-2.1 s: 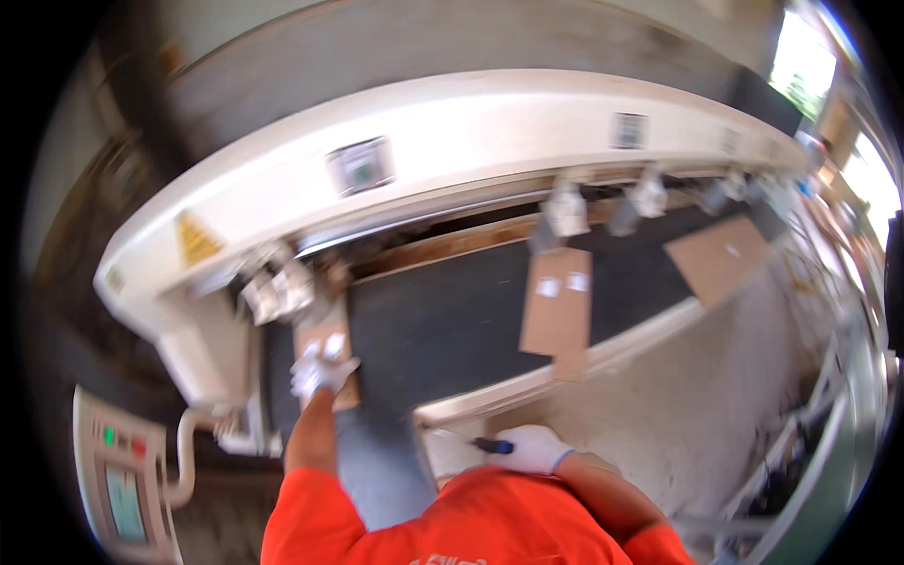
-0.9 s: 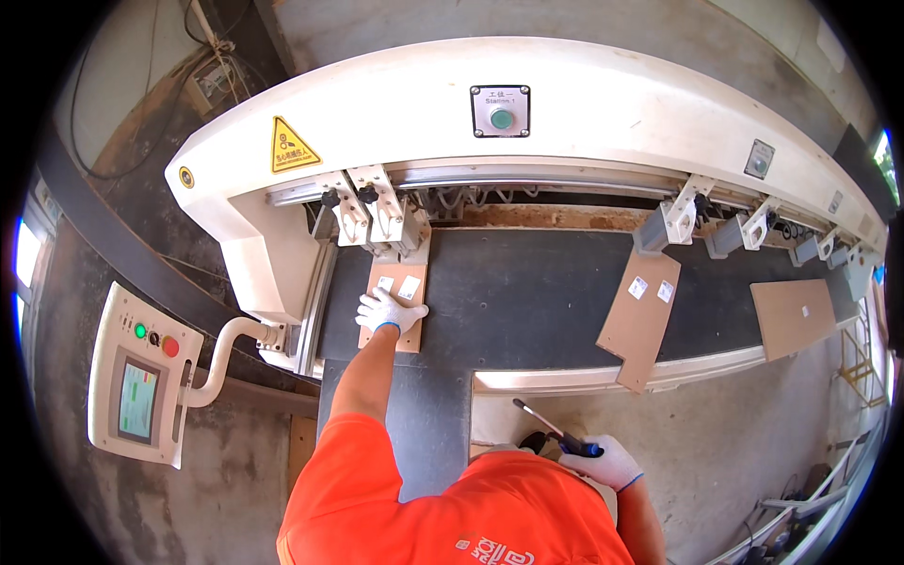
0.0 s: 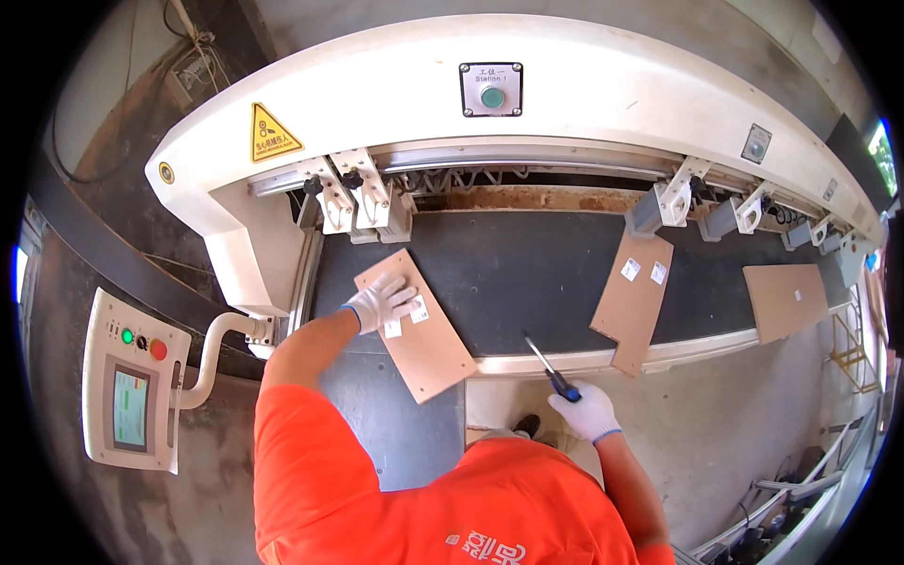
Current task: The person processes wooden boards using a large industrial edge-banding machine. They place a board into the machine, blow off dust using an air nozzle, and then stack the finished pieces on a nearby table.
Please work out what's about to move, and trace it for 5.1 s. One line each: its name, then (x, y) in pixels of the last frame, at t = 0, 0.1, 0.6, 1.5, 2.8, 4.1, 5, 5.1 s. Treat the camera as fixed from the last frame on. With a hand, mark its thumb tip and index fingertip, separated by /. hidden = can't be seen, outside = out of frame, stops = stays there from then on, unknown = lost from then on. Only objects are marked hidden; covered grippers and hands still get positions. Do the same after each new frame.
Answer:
blue and black air blow gun: (559, 383) (533, 377) (487, 386) (553, 382) (537, 212) (593, 487) (557, 480) (558, 482)
narrow labelled wooden board: (401, 333) (403, 322) (383, 316) (372, 276) (369, 273) (374, 264) (393, 250) (414, 248)
narrow labelled wooden board: (429, 319) (432, 309) (413, 309) (400, 279) (399, 273) (405, 267) (407, 264) (418, 257)
left hand: (386, 317)/(416, 303) (385, 307)/(404, 285) (440, 338)/(382, 321) (410, 300)/(369, 269) (411, 292)/(367, 262) (410, 310)/(367, 283) (446, 297)/(396, 269) (463, 298)/(415, 266)
right hand: (554, 396)/(567, 401) (531, 392)/(544, 396) (490, 405)/(502, 404) (543, 388)/(550, 393) (531, 220)/(553, 224) (584, 492)/(583, 496) (549, 498)/(552, 497) (549, 496)/(552, 496)

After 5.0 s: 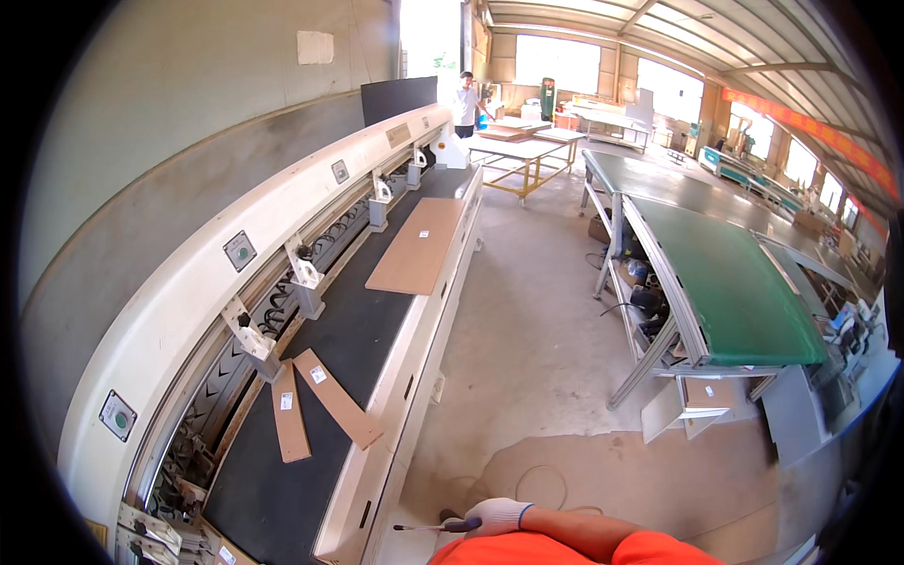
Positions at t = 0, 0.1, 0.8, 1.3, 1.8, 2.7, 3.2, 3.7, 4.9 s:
blue and black air blow gun: (455, 525) (459, 524) (449, 526) (439, 522) (438, 531) (426, 530) (421, 493) (392, 470) (355, 418)
narrow labelled wooden board: (219, 554) (224, 540) (276, 429) hidden hidden hidden (204, 549) (223, 514) (286, 392)
narrow labelled wooden board: (234, 552) (230, 542) hidden hidden hidden hidden (237, 558) (276, 520) (307, 394)
left hand: (270, 543)/(238, 562) (275, 532)/(240, 549) (298, 483)/(250, 484) (296, 487)/(249, 484) (293, 492)/(246, 486) (272, 528)/(228, 527) outside (318, 534)/(273, 551) (309, 430)/(298, 441)
right hand: (469, 536)/(478, 531) (469, 535)/(477, 530) (459, 535)/(462, 528) (458, 540)/(447, 534) (452, 546)/(446, 538) (437, 545)/(435, 535) (427, 501)/(441, 495) (395, 484)/(410, 486) (371, 427)/(375, 423)

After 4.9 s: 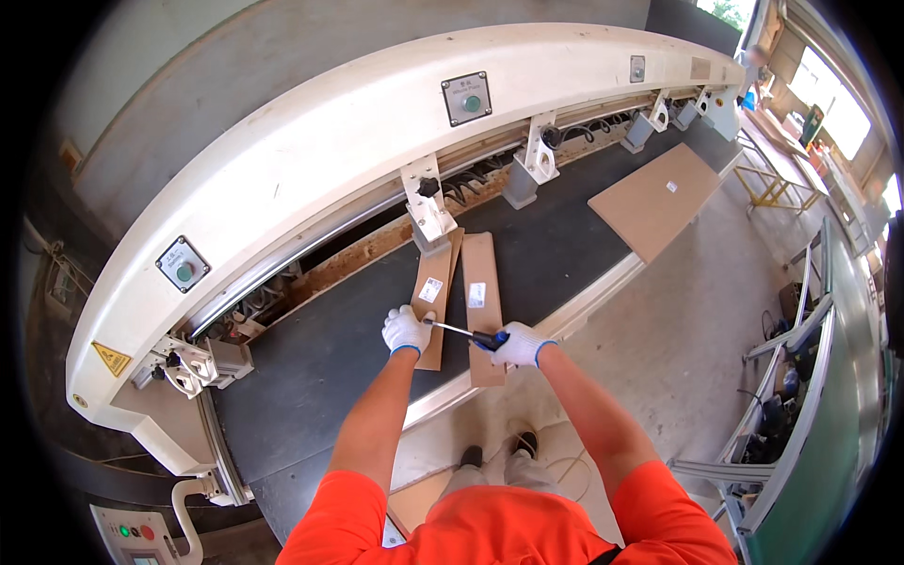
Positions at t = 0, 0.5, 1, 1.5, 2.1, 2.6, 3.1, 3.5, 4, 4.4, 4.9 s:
blue and black air blow gun: (484, 339) (491, 353) (526, 347) (551, 338) (617, 391) (568, 503) outside outside outside outside outside
narrow labelled wooden board: (431, 297) (446, 300) (484, 308) (493, 303) (527, 289) stops
narrow labelled wooden board: (483, 307) (480, 307) (513, 306) (522, 300) (536, 270) hidden hidden hidden hidden hidden hidden
left hand: (428, 314)/(408, 316) (448, 324)/(422, 317) (481, 337)/(451, 337) (486, 320)/(479, 331) (494, 311)/(487, 310) (414, 547)/(422, 538) outside unknown
right hand: (494, 362)/(500, 357) (488, 362)/(490, 368) (520, 353)/(526, 358) (545, 342)/(549, 349) (618, 402)/(626, 407) (582, 516)/(581, 504) outside outside outside outside outside

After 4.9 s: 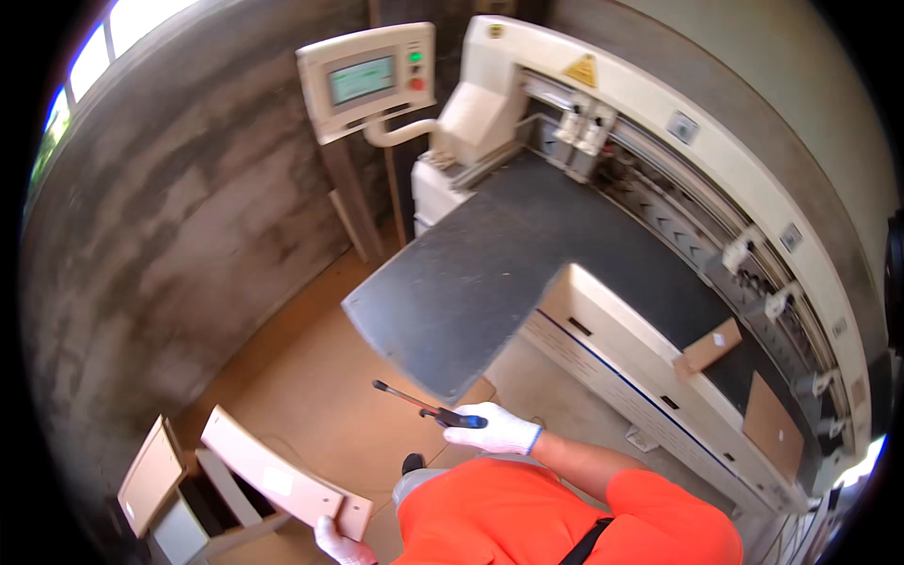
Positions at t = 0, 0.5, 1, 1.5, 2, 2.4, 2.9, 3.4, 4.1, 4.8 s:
blue and black air blow gun: (452, 418) (595, 326) (593, 286) (593, 285) (615, 290) (614, 301) (601, 298) (590, 280) (613, 307) (641, 266)
narrow wooden board with drilled holes: (271, 473) (583, 295) (584, 251) (575, 251) (587, 243) (587, 243) (585, 241) (567, 219) (554, 220) (565, 218)
narrow wooden board with drilled holes: (339, 510) (571, 374) (577, 249) (519, 243) (526, 249) (518, 215) (570, 214) (559, 195) (547, 197) (559, 194)
left hand: (321, 513)/(321, 499) (561, 372)/(549, 360) (555, 302)/(545, 300) (526, 302)/(519, 302) (555, 279)/(557, 280) (512, 246)/(505, 219) (572, 252)/(555, 226) (559, 241)/(541, 199) (511, 237)/(503, 213) (536, 241)/(519, 213)
right hand: (447, 431)/(447, 426) (579, 333)/(574, 332) (583, 283)/(582, 286) (585, 286)/(588, 296) (606, 286)/(612, 296) (608, 301)/(610, 305) (596, 302)/(597, 307) (586, 281)/(585, 291) (610, 304)/(607, 308) (635, 260)/(638, 264)

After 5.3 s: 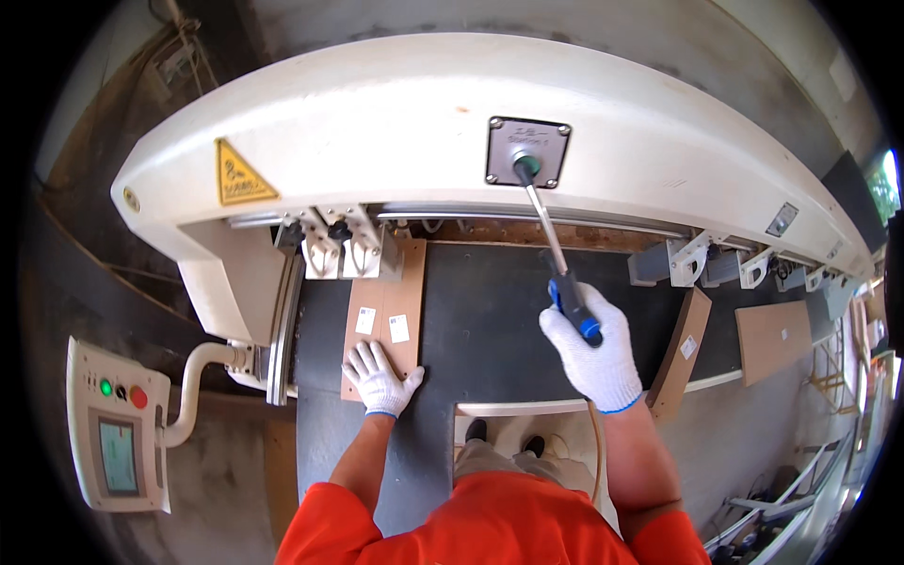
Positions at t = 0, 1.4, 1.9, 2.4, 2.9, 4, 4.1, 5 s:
blue and black air blow gun: (571, 299) (525, 520) (525, 522) (525, 528) (517, 519) (534, 542) (537, 541) (545, 531)
left hand: (418, 371)/(370, 343) (510, 385)/(499, 338) (525, 374)/(521, 327) (521, 368)/(521, 323) (508, 366)/(506, 321) (415, 366)/(378, 324) (417, 366)/(380, 324) (422, 339)/(360, 308)
right hand: (549, 317)/(558, 294) (514, 534)/(517, 534) (512, 535)/(519, 528) (508, 541)/(513, 531) (504, 535)/(511, 525) (519, 553)/(533, 548) (523, 551)/(536, 547) (531, 539)/(541, 539)

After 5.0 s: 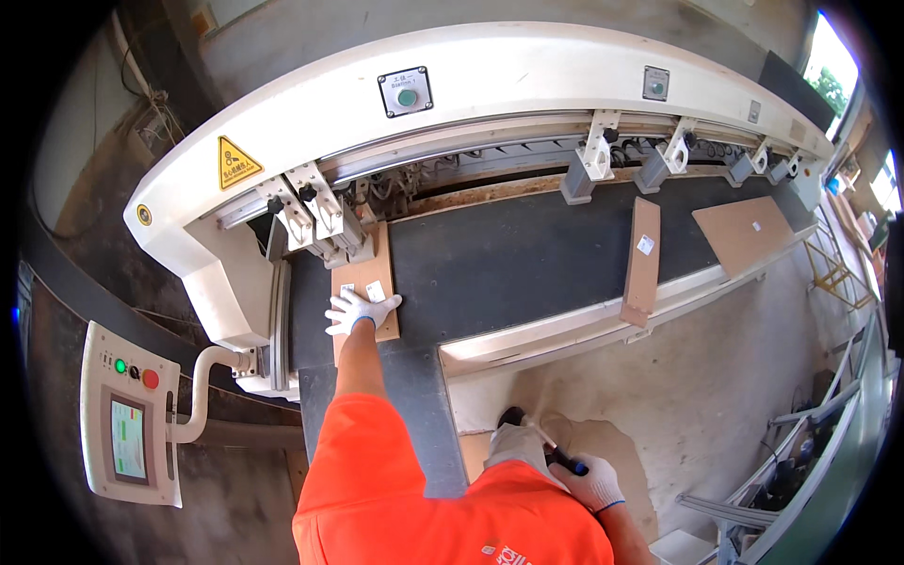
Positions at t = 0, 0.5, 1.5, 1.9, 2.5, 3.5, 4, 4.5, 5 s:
blue and black air blow gun: (565, 460) (556, 424) (483, 382) (497, 361) (517, 375) (484, 192) (507, 394) (547, 435) (545, 460)
narrow wooden board with drilled holes: (379, 281) (375, 284) (366, 347) (361, 346) (338, 296) stops
narrow wooden board with drilled holes: (347, 292) (345, 293) (397, 330) (393, 330) (369, 300) (371, 292) stops
left hand: (399, 301)/(342, 290) (394, 305)/(340, 290) (392, 373)/(361, 353) (426, 350)/(367, 349) (385, 318)/(337, 293) (387, 306)/(338, 286) (389, 299)/(339, 282) (378, 327)/(348, 330) (375, 322)/(353, 326)
right hand: (551, 470)/(566, 474) (547, 430)/(562, 441) (482, 394)/(498, 394) (489, 373)/(500, 379) (507, 383)/(517, 393) (469, 197)/(486, 196) (498, 405)/(526, 405) (538, 447)/(559, 453) (534, 475)/(555, 476)

